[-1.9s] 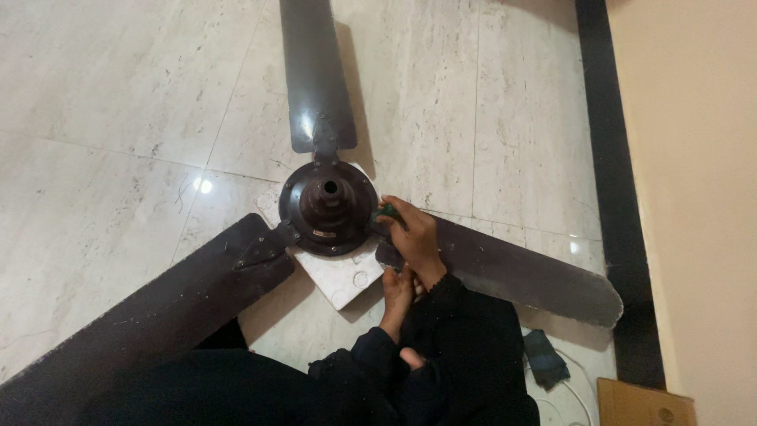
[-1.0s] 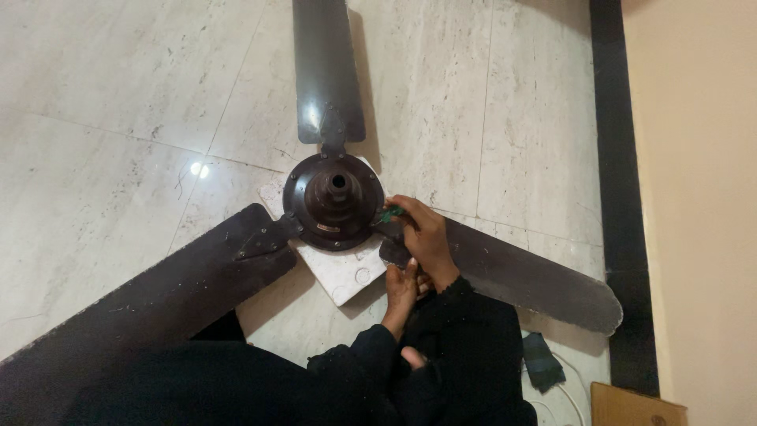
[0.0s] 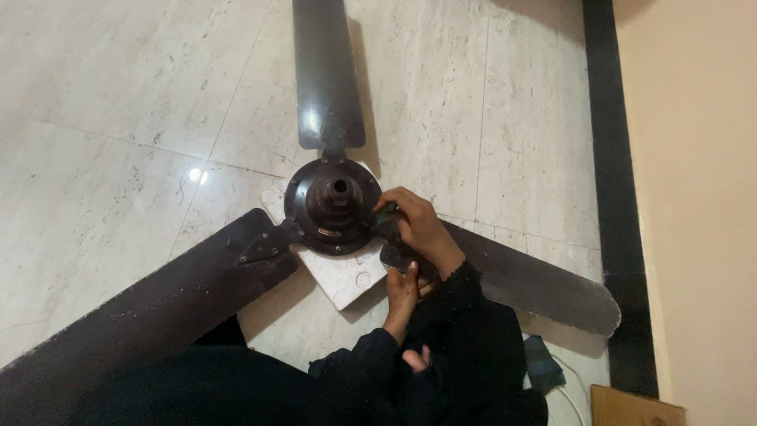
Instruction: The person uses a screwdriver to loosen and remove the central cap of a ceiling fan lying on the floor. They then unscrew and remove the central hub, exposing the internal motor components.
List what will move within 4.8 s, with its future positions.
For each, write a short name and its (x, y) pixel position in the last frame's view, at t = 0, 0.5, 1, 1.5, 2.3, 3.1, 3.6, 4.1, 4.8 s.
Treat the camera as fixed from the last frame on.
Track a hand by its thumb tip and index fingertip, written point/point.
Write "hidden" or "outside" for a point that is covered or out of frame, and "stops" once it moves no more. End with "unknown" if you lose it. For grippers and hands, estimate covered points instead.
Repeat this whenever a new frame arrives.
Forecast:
green-handled screwdriver: (387, 211) (393, 213) (403, 216) (408, 212) (396, 218) (391, 216) (408, 213) (401, 210) (397, 213)
left hand: (415, 261)/(410, 268) (414, 258)/(412, 263) (417, 262)/(414, 265) (415, 260)/(409, 257) (420, 259)/(415, 262) (416, 235)/(414, 236) (418, 260)/(421, 272) (417, 262)/(410, 262) (416, 262)/(412, 264)
right hand: (397, 212)/(380, 200) (403, 215)/(394, 199) (400, 215)/(407, 202) (412, 215)/(416, 201) (400, 218)/(395, 202) (386, 216)/(394, 202) (412, 217)/(409, 197) (415, 220)/(396, 196) (412, 219)/(392, 196)

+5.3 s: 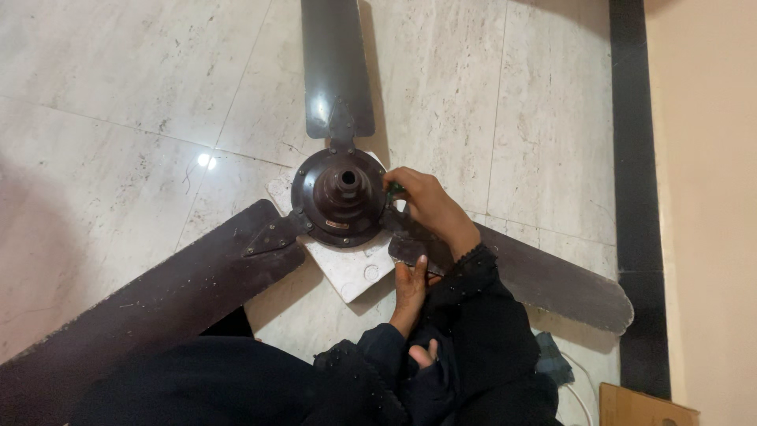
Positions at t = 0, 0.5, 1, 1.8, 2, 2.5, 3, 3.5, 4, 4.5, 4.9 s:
green-handled screwdriver: (395, 189) (400, 187) (397, 189) (400, 191) (387, 195) (395, 190) (393, 189) (414, 192) (398, 205) (393, 207) (425, 193)
left hand: (423, 257)/(414, 247) (423, 256)/(418, 263) (425, 254)/(420, 252) (425, 255)/(413, 240) (425, 255)/(416, 243) (423, 254)/(417, 256) (421, 258)/(415, 260) (422, 257)/(416, 256) (422, 257)/(416, 262) (417, 264)/(413, 264) (424, 255)/(419, 256)
right hand: (404, 195)/(385, 180) (389, 191)/(400, 173) (399, 192)/(392, 171) (394, 196)/(392, 174) (386, 201)/(378, 182) (401, 195)/(389, 174) (397, 196)/(395, 174) (416, 197)/(409, 180) (394, 208)/(392, 197) (393, 207)/(388, 193) (418, 196)/(416, 172)

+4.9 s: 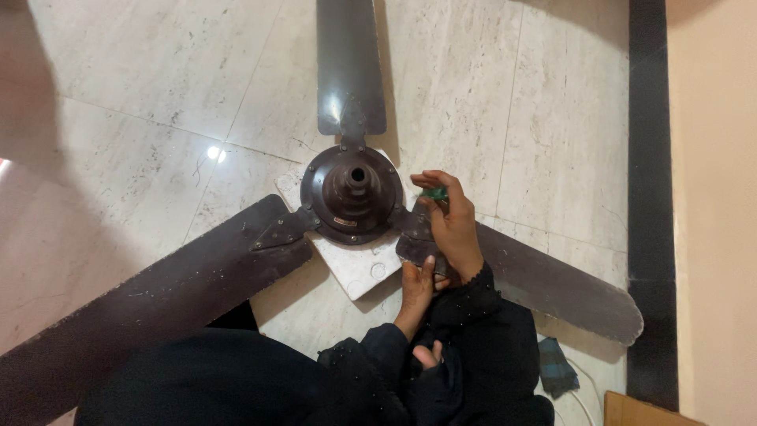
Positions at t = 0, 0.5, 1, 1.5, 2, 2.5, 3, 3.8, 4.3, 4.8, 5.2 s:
green-handled screwdriver: (434, 194) (445, 202) (435, 208) (428, 210) (423, 211) (412, 213) (402, 214) (450, 197) (422, 198) (417, 199) (416, 195)
left hand: (431, 256)/(426, 257) (435, 264)/(430, 268) (430, 262)/(425, 258) (427, 263)/(421, 269) (426, 263)/(422, 268) (427, 261)/(420, 272) (423, 266)/(423, 266) (432, 261)/(425, 276) (429, 261)/(425, 269) (429, 264)/(426, 272) (428, 272)/(425, 265)
right hand: (426, 197)/(426, 172) (432, 201)/(445, 177) (426, 214)/(449, 185) (420, 215)/(440, 189) (419, 216)/(429, 191) (418, 220)/(415, 195) (408, 216)/(401, 198) (436, 198)/(441, 190) (409, 202)/(419, 193) (417, 201)/(414, 181) (422, 204)/(417, 182)

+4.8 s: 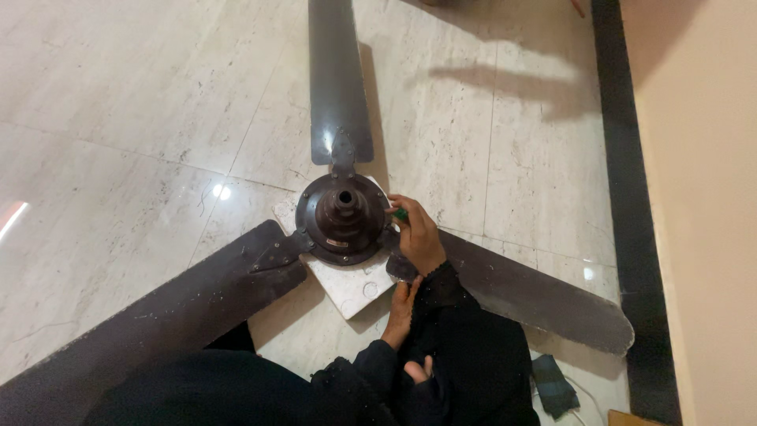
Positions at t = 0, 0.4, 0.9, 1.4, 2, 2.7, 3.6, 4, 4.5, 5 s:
right hand: (401, 216)/(396, 198) (406, 219)/(399, 199) (404, 218)/(403, 198) (407, 211)/(415, 196) (409, 221)/(414, 193) (407, 235)/(400, 212) (403, 227)/(394, 208) (410, 234)/(392, 212) (415, 233)/(400, 209) (411, 231)/(399, 211)

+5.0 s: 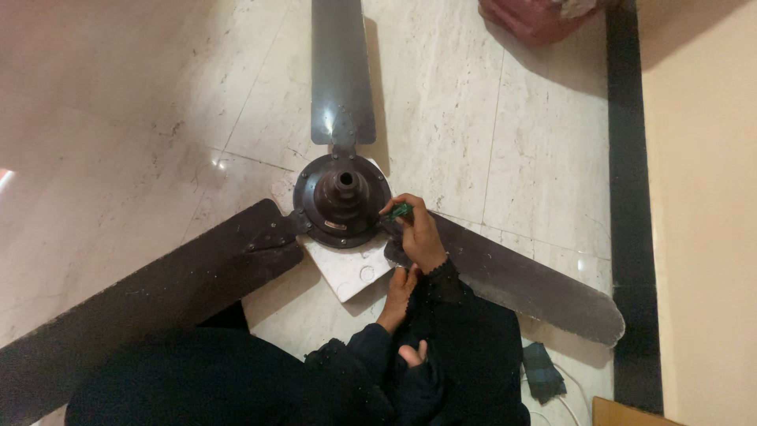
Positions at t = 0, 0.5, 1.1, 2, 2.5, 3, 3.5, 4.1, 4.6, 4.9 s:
green-handled screwdriver: (400, 212) (396, 212) (383, 208) (461, 204) (486, 253) (488, 239) (621, 218) (546, 220) (496, 221) (486, 228)
left hand: (416, 266)/(412, 278) (415, 266)/(411, 278) (413, 266)/(412, 272) (410, 263)/(405, 254) (420, 244)/(415, 240) (445, 263)/(424, 244) (587, 411)/(539, 398) outside/(513, 386) (528, 408)/(511, 372) (513, 406)/(492, 365)
right hand: (406, 221)/(394, 200) (403, 222)/(391, 200) (400, 218)/(378, 194) (456, 206)/(462, 193) (497, 269)/(511, 251) (528, 261)/(540, 252) (638, 233)/(679, 224) (517, 227)/(522, 215) (514, 237)/(512, 228) (507, 247)/(501, 241)

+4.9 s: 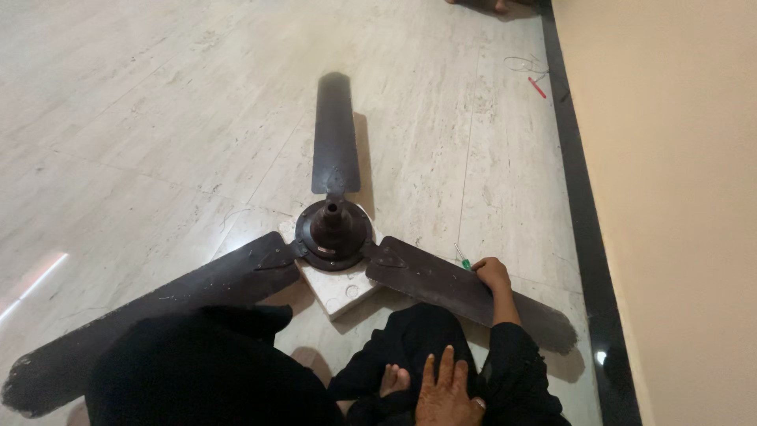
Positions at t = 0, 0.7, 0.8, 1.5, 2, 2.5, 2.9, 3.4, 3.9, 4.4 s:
green-handled screwdriver: (466, 263) (467, 273) (467, 273) (467, 273) (467, 273) (467, 273) (467, 273) (470, 259) (473, 243) (476, 227)
brown cone-shaped fan cap: (332, 221) (332, 221) (332, 221) (317, 213) (338, 204) (483, 221) (489, 218) (464, 215) (453, 216) (453, 216)
left hand: (479, 404)/(461, 369) (330, 322)/(338, 282) (312, 270)/(306, 229) (324, 262)/(303, 237) (322, 258)/(300, 219) (296, 257)/(274, 240) (293, 259)/(272, 243) (293, 260)/(273, 245) (295, 258)/(276, 244) (336, 294)/(342, 293)
right hand: (475, 270)/(470, 265) (427, 229)/(447, 216) (376, 242)/(406, 219) (306, 247)/(343, 207) (325, 230)/(367, 203) (471, 223)/(505, 242) (465, 223)/(516, 239) (449, 229)/(487, 223) (453, 248)/(470, 246) (461, 227)/(469, 223)

